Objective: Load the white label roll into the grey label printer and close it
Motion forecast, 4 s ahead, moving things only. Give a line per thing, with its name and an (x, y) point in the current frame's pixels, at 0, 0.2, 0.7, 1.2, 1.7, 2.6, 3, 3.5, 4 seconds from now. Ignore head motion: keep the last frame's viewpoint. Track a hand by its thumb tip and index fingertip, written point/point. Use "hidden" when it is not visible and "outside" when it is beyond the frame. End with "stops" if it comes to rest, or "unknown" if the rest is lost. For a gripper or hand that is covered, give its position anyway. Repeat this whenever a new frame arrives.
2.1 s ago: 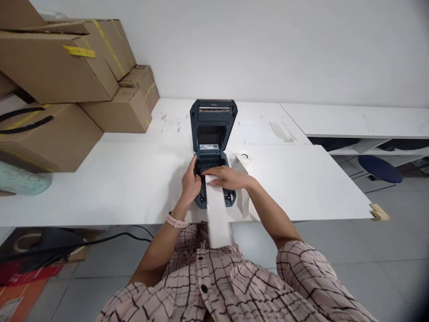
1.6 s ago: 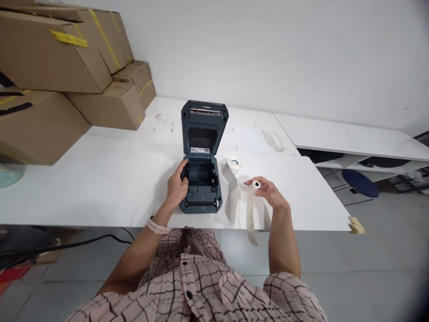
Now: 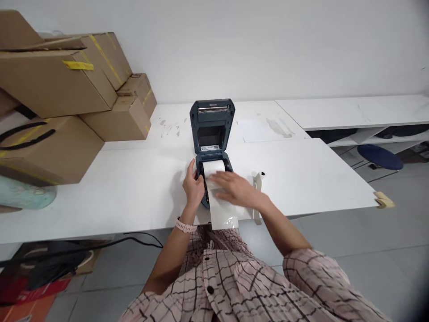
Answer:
grey label printer: (213, 165) (213, 164) (214, 166) (222, 170) (217, 175) (218, 177) (219, 175) (218, 174) (220, 169)
left hand: (200, 176)/(194, 159) (201, 174)/(195, 159) (214, 197)/(196, 184) (192, 194)/(190, 182) (211, 189)/(200, 175) (225, 218)/(223, 227) (199, 203)/(201, 207) (205, 200)/(195, 184) (194, 182)/(193, 166)
right hand: (214, 193)/(207, 179) (217, 211)/(210, 193) (237, 157)/(229, 145) (251, 144)/(231, 140) (233, 185)/(234, 172) (235, 186)/(236, 173) (223, 192)/(215, 181) (241, 195)/(244, 181) (247, 173)/(246, 154)

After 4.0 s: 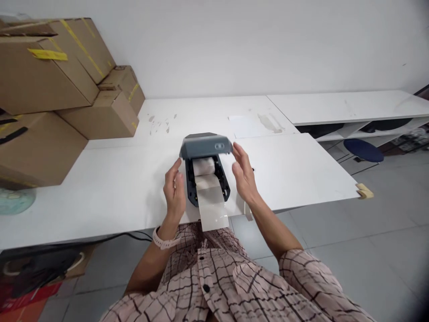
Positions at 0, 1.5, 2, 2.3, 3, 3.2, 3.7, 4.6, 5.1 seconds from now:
large white label roll: (204, 166) (233, 158) stops
small white paper roll: (250, 172) (250, 172) (252, 170) (205, 167) (204, 174) stops
left hand: (180, 180)/(180, 164) (189, 176)/(188, 165) (189, 176)/(187, 165) (190, 175)/(188, 165) (197, 172)/(189, 162) (199, 174)/(190, 165) (205, 200)/(186, 184) (198, 183)/(189, 170) (213, 210)/(204, 227)
right hand: (233, 170)/(233, 151) (233, 162)/(231, 143) (248, 173)/(240, 164) (205, 170)/(195, 165) (213, 197)/(201, 191) (212, 206)/(202, 195) unknown

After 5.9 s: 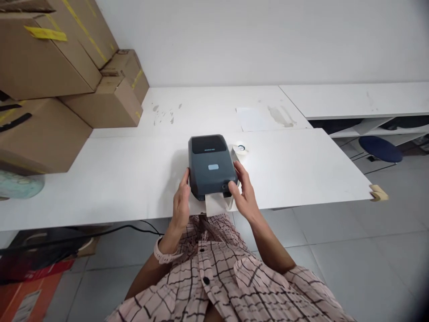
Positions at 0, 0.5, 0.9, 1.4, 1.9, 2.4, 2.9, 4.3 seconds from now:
grey label printer: (211, 166) (209, 156) (209, 156) (208, 155) (207, 156) (208, 157) (209, 155) (210, 167)
large white label roll: (240, 150) (240, 150) (240, 150) (240, 150) (240, 150) (240, 147) (206, 161) hidden
small white paper roll: (209, 168) (209, 168) (206, 171) (265, 162) (252, 165) stops
left hand: (186, 183)/(187, 167) (201, 166)/(191, 150) (194, 170)/(189, 148) (195, 169)/(190, 150) (195, 169)/(189, 150) (195, 169)/(188, 149) (195, 171)/(186, 150) (187, 183)/(180, 170)
right hand: (229, 182)/(235, 160) (220, 133)/(226, 108) (202, 171)/(199, 170) (262, 168)/(263, 158) (255, 166)/(251, 158) (240, 149)/(234, 139) (205, 172)/(201, 159) (229, 164)/(224, 156)

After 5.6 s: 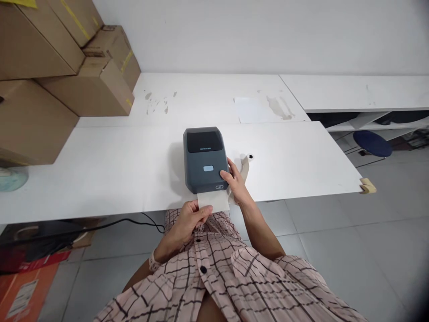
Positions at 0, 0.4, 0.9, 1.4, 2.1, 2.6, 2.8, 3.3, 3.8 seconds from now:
grey label printer: (206, 161) (205, 158) (207, 159) (206, 160) (205, 150) stops
large white label roll: hidden hidden hidden hidden (204, 153) (204, 153) (204, 154) (240, 137) (233, 144)
left hand: (214, 205)/(208, 216) (181, 189)/(184, 193) (193, 187)/(183, 170) (183, 184)/(185, 167) (191, 160)/(186, 146) stops
right hand: (220, 169)/(224, 156) (212, 177)/(205, 169) (218, 177)/(223, 159) (233, 169)/(230, 158) (207, 104)/(231, 58) (190, 127)/(191, 101) (194, 166)/(186, 141) (237, 147)/(231, 108) (245, 155)/(246, 131)

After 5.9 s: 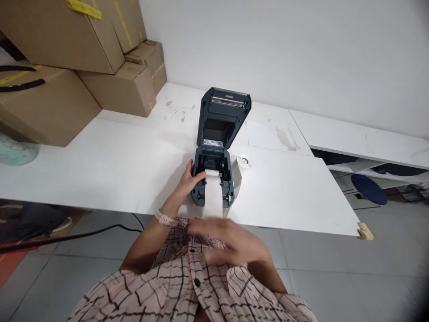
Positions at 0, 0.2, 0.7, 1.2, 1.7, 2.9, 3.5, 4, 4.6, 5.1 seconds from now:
grey label printer: (214, 162) (215, 161) (216, 170) (215, 174) (215, 173) (216, 173) (217, 173) (217, 164) (214, 162) (213, 160)
small white paper roll: (212, 174) (212, 174) (212, 174) (212, 174) (212, 174) (212, 174) (212, 174) (212, 174) (212, 171) (218, 184)
left hand: (207, 174)/(195, 159) (207, 197)/(194, 176) (189, 195)/(185, 179) (204, 184)/(192, 170) (200, 191)/(193, 178) (215, 216)/(205, 229) (192, 188)/(193, 171) (202, 166)/(196, 151) (200, 172)/(197, 149) (199, 172)/(197, 150)
right hand: (206, 257)/(190, 239) (265, 184)/(246, 162) (258, 149)/(241, 129) (227, 192)/(238, 172) (226, 191)/(234, 176) (224, 192)/(232, 175) (221, 199)/(232, 176) (259, 135)/(273, 111) (204, 165)/(204, 167) (220, 185)/(213, 173)

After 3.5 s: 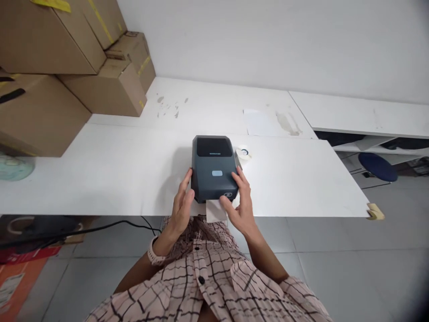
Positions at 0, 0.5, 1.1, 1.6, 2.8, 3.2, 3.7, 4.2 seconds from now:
grey label printer: (214, 168) (214, 158) stops
small white paper roll: (211, 169) (211, 169) (210, 166) (217, 179) (213, 184) (269, 175) (257, 171) (257, 171)
left hand: (190, 186)/(190, 169) (200, 162)/(192, 147) (199, 168)/(194, 145) (198, 169)/(193, 146) (198, 168)/(193, 146) (198, 168)/(193, 146) (199, 167)/(193, 146) (199, 168)/(188, 147)
right hand: (222, 195)/(230, 171) (255, 123)/(269, 94) (202, 161)/(203, 163) (219, 181)/(212, 169) (219, 187)/(207, 184) (265, 183)/(264, 170) (263, 169)/(263, 149) (243, 152)/(236, 139)

